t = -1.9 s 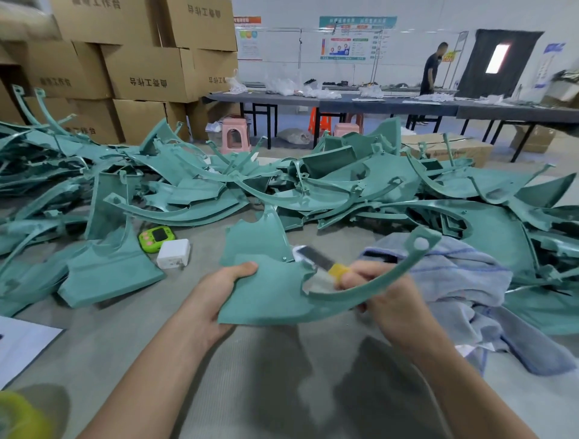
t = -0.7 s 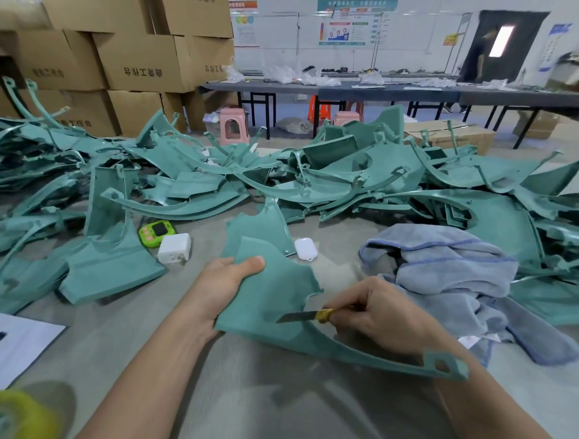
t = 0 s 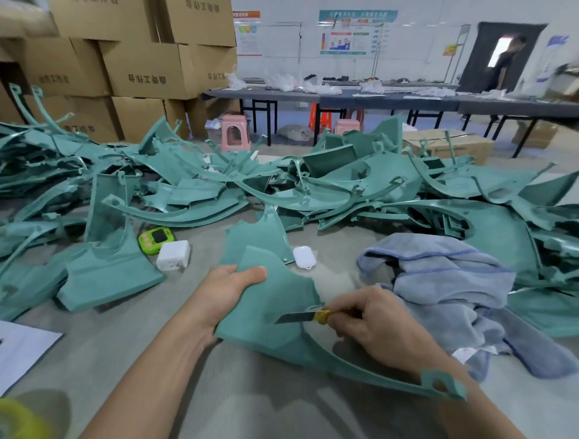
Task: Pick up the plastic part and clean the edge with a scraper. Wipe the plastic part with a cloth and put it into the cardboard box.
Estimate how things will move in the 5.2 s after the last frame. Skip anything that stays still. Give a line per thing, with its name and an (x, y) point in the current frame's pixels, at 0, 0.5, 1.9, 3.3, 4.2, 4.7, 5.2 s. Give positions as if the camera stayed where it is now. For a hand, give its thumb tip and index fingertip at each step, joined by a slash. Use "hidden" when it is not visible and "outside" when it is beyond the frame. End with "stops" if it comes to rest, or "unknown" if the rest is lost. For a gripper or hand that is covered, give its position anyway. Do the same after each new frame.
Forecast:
green plastic part: (271, 312) (251, 267) (247, 270) (269, 263) (270, 285) (246, 260) (251, 256)
yellow-handled scraper: (316, 317) (399, 244) (355, 269) (325, 271) (396, 238) (350, 273) (326, 340)
blue-gray cloth: (448, 290) (448, 290) (448, 290) (448, 290) (448, 290) (448, 290) (423, 298)
left hand: (265, 275)/(271, 282) (217, 238)/(219, 234) (216, 242)/(218, 238) (252, 262)/(259, 254) (247, 275)/(255, 264) (222, 258)/(223, 251) (233, 256)/(233, 242)
right hand: (325, 318)/(321, 328) (398, 255)/(386, 275) (358, 270)/(368, 293) (330, 280)/(334, 295) (403, 249)/(407, 278) (359, 282)/(384, 302) (406, 283)/(415, 262)

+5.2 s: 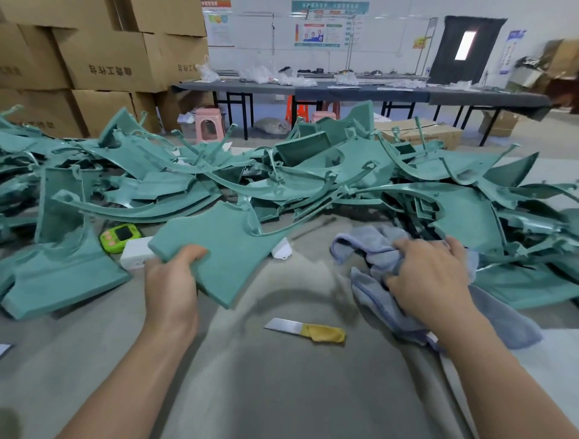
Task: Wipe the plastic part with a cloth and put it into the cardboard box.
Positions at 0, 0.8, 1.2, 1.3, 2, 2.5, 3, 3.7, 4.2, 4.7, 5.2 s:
green plastic part: (222, 249) (246, 264) (258, 296) (256, 296) (250, 252) (236, 260) (219, 256) (259, 265) (252, 242) (260, 237) (253, 241)
blue-gray cloth: (398, 281) (356, 287) (336, 283) (347, 291) (362, 295) (375, 305) (381, 311) (416, 301) (376, 296) (361, 289) (364, 291)
left hand: (202, 250)/(201, 235) (250, 278)/(255, 268) (256, 282)/(262, 260) (259, 294)/(269, 268) (253, 282)/(265, 252) (221, 281)/(232, 231) (197, 273)/(202, 253) (238, 274)/(239, 245) (260, 255)/(269, 240) (266, 281)/(275, 277) (255, 301)/(272, 275)
right hand: (382, 267)/(391, 246) (276, 245)/(276, 220) (242, 261)/(228, 240) (263, 252)/(251, 224) (281, 289)/(278, 287) (301, 274)/(303, 278) (376, 246)/(383, 259) (320, 270)/(332, 256) (278, 289)/(280, 276) (269, 311)/(245, 276) (272, 319)/(250, 281)

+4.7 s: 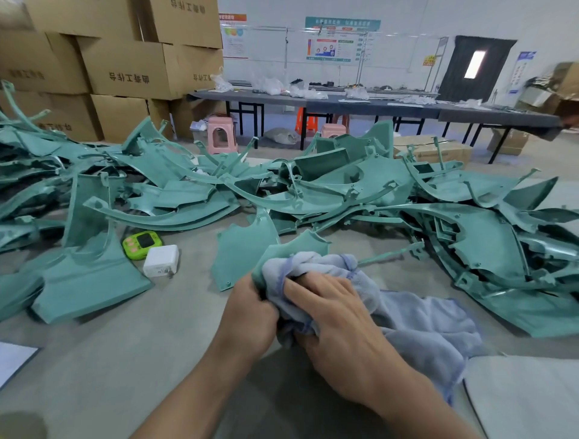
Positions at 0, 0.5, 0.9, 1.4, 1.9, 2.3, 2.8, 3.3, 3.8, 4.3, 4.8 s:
green plastic part: (285, 252) (279, 256) (248, 253) (262, 257) (314, 291) (297, 299) (300, 292) (295, 272) (333, 282) (301, 297) (359, 283)
blue-gray cloth: (394, 312) (396, 314) (442, 327) (434, 311) stops
left hand: (290, 297)/(299, 293) (280, 317)/(296, 290) (227, 282)/(221, 239) (263, 269)/(272, 240) (302, 337)/(324, 274) (271, 269)/(277, 248) (300, 319)/(306, 295) (287, 285)/(298, 265) (311, 290)/(300, 260) (297, 310)/(303, 272) (338, 263)/(351, 265)
right hand: (295, 327)/(272, 291) (298, 336)/(275, 296) (362, 292)/(355, 275) (325, 288)/(343, 237) (331, 314)/(327, 264) (323, 328)/(309, 295) (327, 307)/(319, 284) (301, 328)/(343, 232) (331, 295)/(334, 282) (278, 355)/(308, 253) (385, 305)/(374, 292)

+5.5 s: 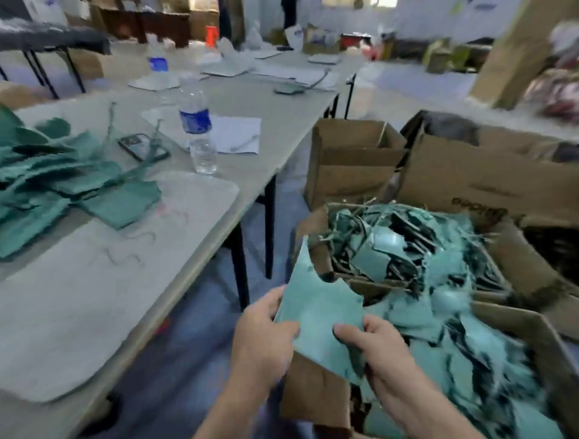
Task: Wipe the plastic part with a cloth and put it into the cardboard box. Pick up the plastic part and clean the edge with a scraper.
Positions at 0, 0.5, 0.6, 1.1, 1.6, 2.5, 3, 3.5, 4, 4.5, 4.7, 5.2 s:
green plastic part: (318, 312) (437, 365) (437, 365) hidden hidden hidden hidden hidden hidden hidden hidden hidden
left hand: (292, 333)/(309, 294) (394, 341)/(401, 319) (348, 332)/(359, 316) (168, 269)/(174, 267) outside unknown
right hand: (330, 332)/(322, 326) (455, 361)/(450, 376) (411, 362)/(402, 373) (186, 281)/(165, 278) outside unknown

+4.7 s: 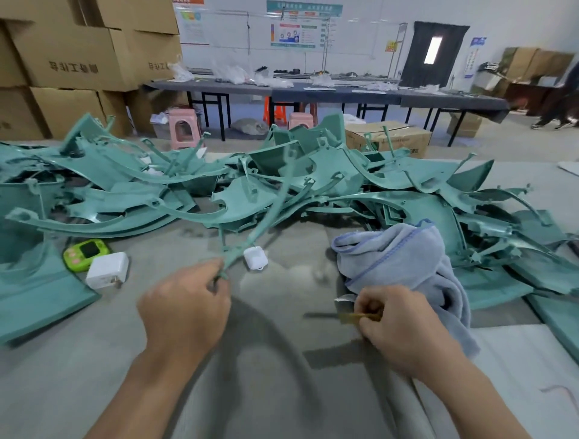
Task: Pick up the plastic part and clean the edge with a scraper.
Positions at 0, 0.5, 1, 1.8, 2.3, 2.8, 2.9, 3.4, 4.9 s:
yellow-handled scraper: (344, 317) (298, 249) (288, 275) (299, 269) (290, 281) (341, 256) (348, 248) (349, 250) (346, 239)
green plastic part: (226, 261) (232, 273) (239, 279) (244, 279) (245, 280) (246, 279) (246, 279) (247, 277) (237, 315)
left hand: (214, 281)/(216, 269) (223, 308)/(242, 274) (228, 321)/(251, 297) (231, 314)/(251, 297) (235, 320)/(255, 300) (241, 312)/(258, 288) (242, 308)/(260, 281) (243, 307)/(260, 277) (229, 255)/(201, 296)
right hand: (361, 319)/(362, 323) (297, 268)/(300, 273) (297, 278)/(308, 296) (308, 269)/(318, 289) (297, 283)/(308, 299) (345, 256)/(354, 278) (353, 253)/(361, 274) (352, 253)/(359, 274) (350, 250)/(343, 262)

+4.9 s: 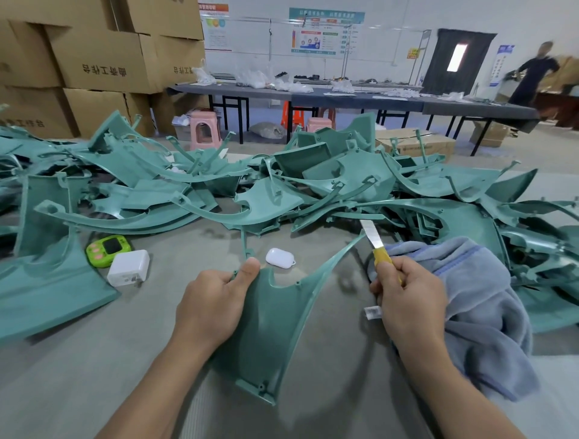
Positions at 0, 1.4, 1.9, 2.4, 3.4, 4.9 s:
yellow-handled scraper: (379, 249) (379, 255) (340, 260) (280, 339) (341, 264) (346, 262)
green plastic part: (262, 326) (261, 326) (258, 317) (234, 296) (271, 319) (178, 210)
left hand: (254, 260)/(223, 302) (255, 262)/(243, 295) (239, 253)/(219, 298) (216, 245)/(214, 284) (254, 263)/(235, 292) (184, 252)/(183, 236)
right hand: (383, 261)/(374, 273) (384, 261)/(382, 288) (348, 274)/(344, 286) (295, 342)/(279, 332) (347, 282)/(329, 285) (351, 275)/(341, 276)

